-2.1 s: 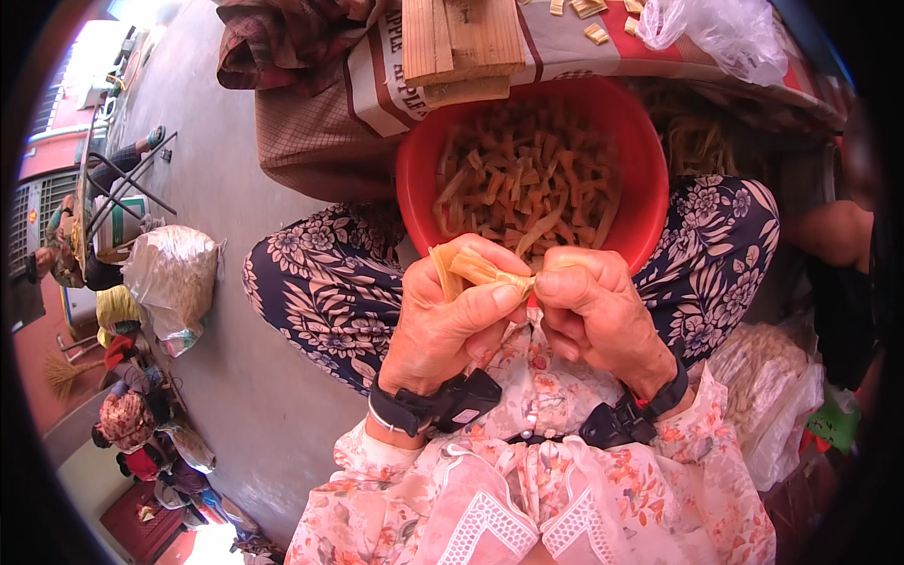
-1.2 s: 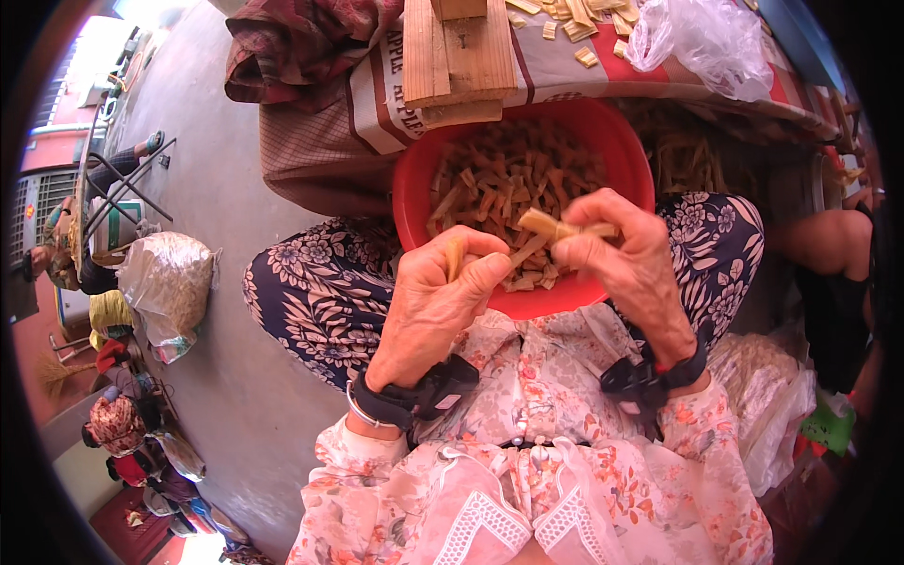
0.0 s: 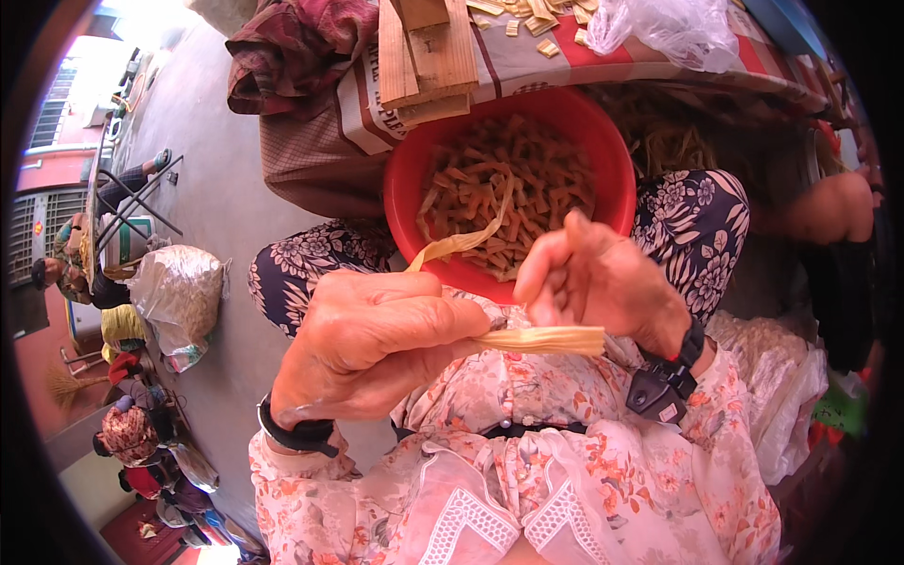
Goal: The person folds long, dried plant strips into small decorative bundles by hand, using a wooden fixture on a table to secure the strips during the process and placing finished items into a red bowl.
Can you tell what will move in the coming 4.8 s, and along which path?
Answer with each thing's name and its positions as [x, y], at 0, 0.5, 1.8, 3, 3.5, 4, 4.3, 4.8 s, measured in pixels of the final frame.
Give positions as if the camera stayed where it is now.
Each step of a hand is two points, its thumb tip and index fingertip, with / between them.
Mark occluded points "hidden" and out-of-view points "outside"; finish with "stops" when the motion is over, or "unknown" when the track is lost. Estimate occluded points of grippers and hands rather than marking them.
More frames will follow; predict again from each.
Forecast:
long pale yellow plant strip: [523, 340] [518, 250] [489, 261] [498, 229] [499, 229] [501, 255] [517, 260] [527, 254]
left hand: [472, 339]/[479, 308] [475, 281]/[473, 267] [502, 247]/[500, 257] [481, 222]/[497, 221] [490, 225]/[503, 248] [479, 270]/[492, 273] [508, 276]/[506, 281] [511, 275]/[513, 290]
right hand: [578, 205]/[524, 292] [597, 217]/[582, 244] [517, 254]/[512, 257] [521, 222]/[512, 218] [510, 248]/[522, 245] [528, 226]/[540, 240] [540, 241]/[542, 264] [532, 263]/[532, 237]

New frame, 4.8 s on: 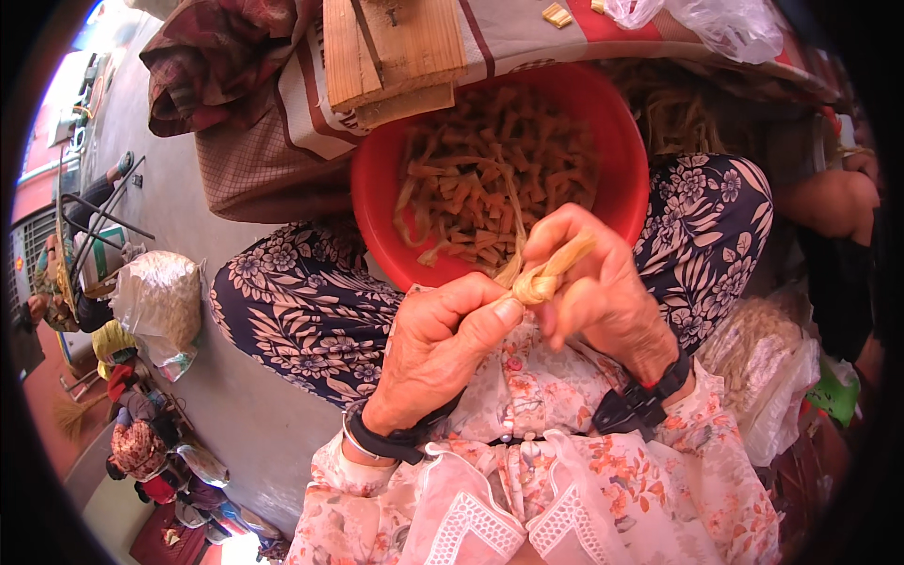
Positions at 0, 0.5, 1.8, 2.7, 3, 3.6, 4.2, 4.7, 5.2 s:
long pale yellow plant strip: [530, 285] [495, 309] [370, 53] [482, 361] [426, 310] [524, 336] [503, 228] [476, 223] [471, 311]
left hand: [510, 311]/[513, 324] [486, 327]/[486, 337] [344, 72]/[354, 76] [484, 391]/[496, 352] [510, 378]/[502, 374] [473, 352]/[481, 342] [489, 262]/[507, 270] [457, 235]/[472, 242] [483, 315]/[484, 313]
right hand: [538, 303]/[536, 264] [506, 313]/[509, 302] [429, 33]/[445, 27] [565, 178]/[557, 144] [526, 345]/[523, 373] [630, 319]/[614, 346] [508, 272]/[494, 250] [496, 282]/[490, 272] [505, 348]/[516, 317]

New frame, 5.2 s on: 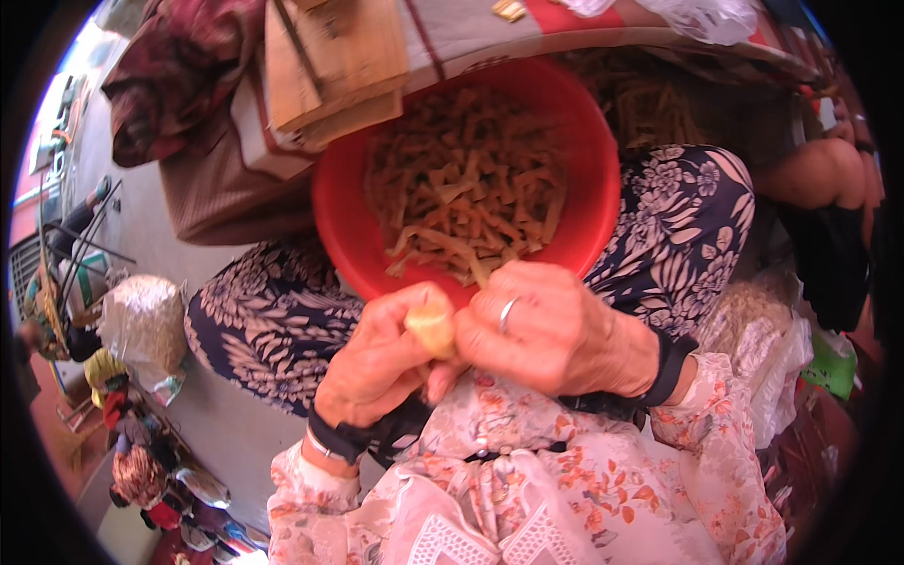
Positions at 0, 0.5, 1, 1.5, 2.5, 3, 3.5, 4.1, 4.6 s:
long pale yellow plant strip: [432, 328] [449, 281] [446, 238] [448, 250] [496, 277] [497, 294] [488, 312] [317, 120] [325, 78]
left hand: [444, 332]/[447, 328] [447, 283]/[454, 283] [442, 254]/[453, 238] [440, 253]/[460, 265] [466, 288]/[472, 327] [478, 330]/[477, 344] [465, 344]/[457, 360] [270, 155]/[295, 167] [285, 89]/[303, 103]
right hand: [471, 364]/[480, 331] [497, 287]/[496, 268] [487, 232]/[489, 229] [475, 272]/[481, 268] [515, 226]/[517, 246] [478, 320]/[485, 306] [473, 341]/[478, 331] [392, 84]/[399, 67] [388, 43]/[394, 34]

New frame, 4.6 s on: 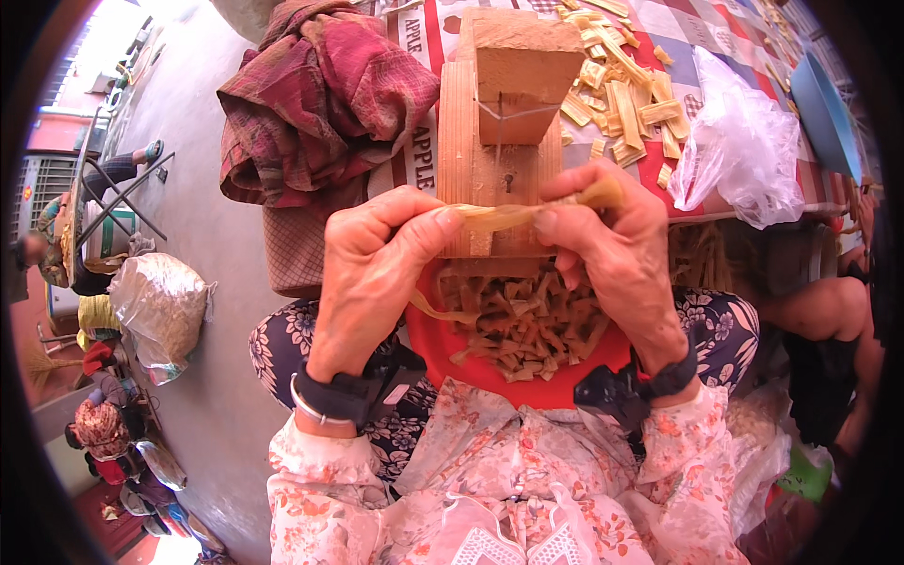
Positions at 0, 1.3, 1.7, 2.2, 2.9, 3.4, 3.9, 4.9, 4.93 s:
long pale yellow plant strip: [492, 218] [563, 430] [567, 377] [549, 331] [538, 356] [528, 369] [541, 373] [558, 378] [560, 378]
left hand: [458, 216]/[465, 229] [542, 433]/[538, 424] [509, 396]/[515, 382] [529, 360]/[539, 362] [525, 358]/[542, 363] [533, 374]/[533, 369] [536, 383]/[544, 370] [545, 401]/[542, 382] [546, 402]/[543, 383]
right hand: [550, 209]/[552, 197] [612, 375]/[557, 410] [642, 362]/[628, 405] [551, 366]/[540, 338] [556, 375]/[547, 377] [556, 380]/[539, 355] [563, 378]/[570, 372] [581, 363]/[578, 385] [577, 369]/[570, 390]

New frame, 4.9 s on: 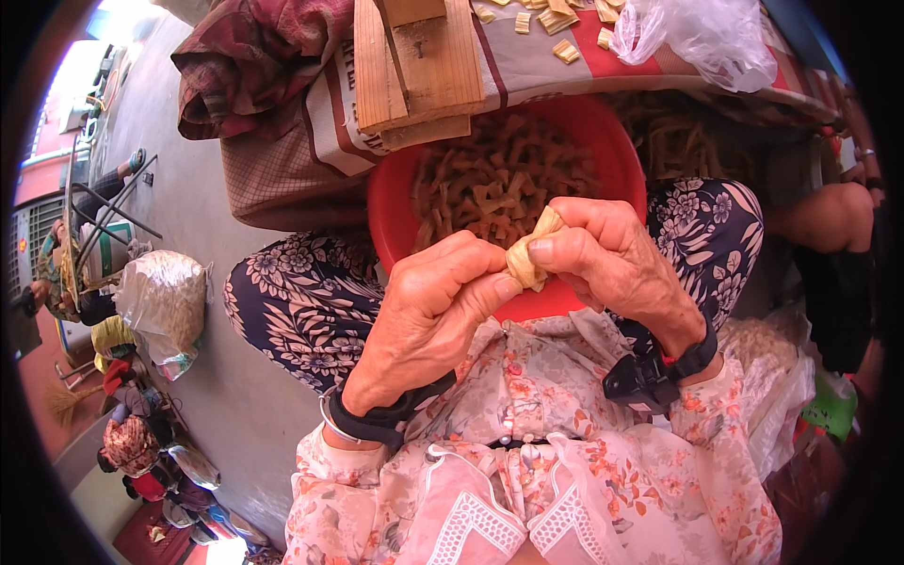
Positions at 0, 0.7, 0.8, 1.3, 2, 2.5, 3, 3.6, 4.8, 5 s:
long pale yellow plant strip: [527, 260] [540, 284] [533, 281] [549, 275] [503, 295] [521, 281] [419, 115] [359, 102] [542, 240] [530, 198]
left hand: [516, 291]/[510, 270] [516, 296]/[529, 308] [497, 295]/[511, 312] [526, 290]/[543, 296] [504, 302]/[507, 300] [500, 292]/[511, 304] [381, 132]/[395, 140] [350, 106]/[362, 124] [475, 301]/[472, 264] [462, 249]/[476, 251]
right hand: [542, 243]/[541, 273] [563, 251]/[580, 286] [561, 244]/[578, 278] [526, 328]/[536, 254] [516, 306]/[531, 281] [517, 303]/[526, 278] [472, 112]/[489, 86] [486, 87]/[501, 81] [678, 177]/[665, 241] [658, 163]/[605, 183]

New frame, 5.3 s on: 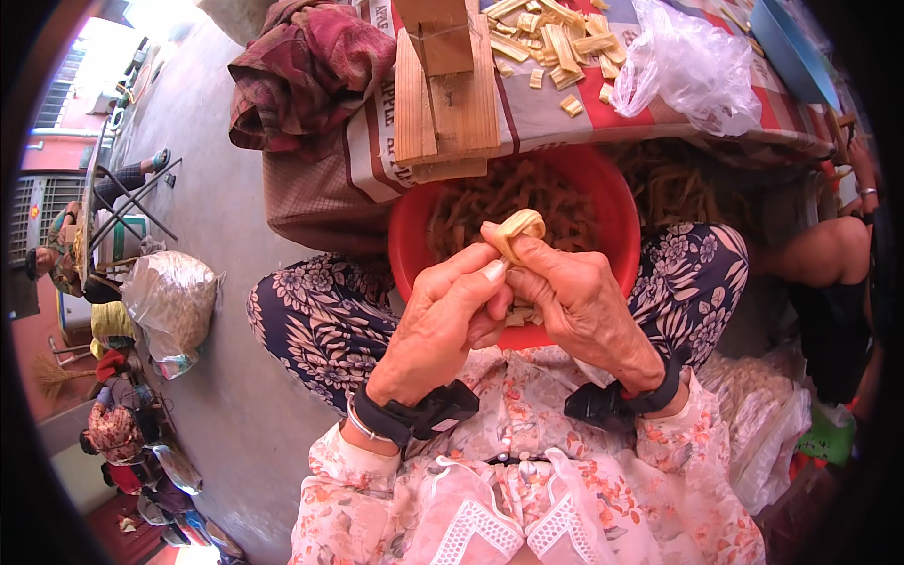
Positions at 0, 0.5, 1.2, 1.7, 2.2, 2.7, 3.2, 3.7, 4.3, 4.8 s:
long pale yellow plant strip: [517, 232] [494, 231] [496, 301] [505, 282] [495, 273] [508, 290] [528, 304] [508, 302] [521, 336] [522, 315]
left hand: [499, 264]/[520, 249] [467, 238]/[489, 240] [490, 295]/[497, 292] [502, 295]/[512, 276] [497, 279]/[503, 271] [485, 300]/[495, 289] [498, 312]/[499, 331] [505, 329]/[494, 314] [530, 354]/[526, 336] [499, 344]/[506, 340]
right hand: [511, 277]/[500, 244] [519, 276]/[515, 269] [522, 301]/[519, 273] [525, 265]/[514, 268] [517, 293]/[525, 285] [536, 261]/[545, 277] [502, 341]/[522, 316] [507, 304]/[510, 291] [537, 312]/[560, 338] [552, 302]/[549, 289]

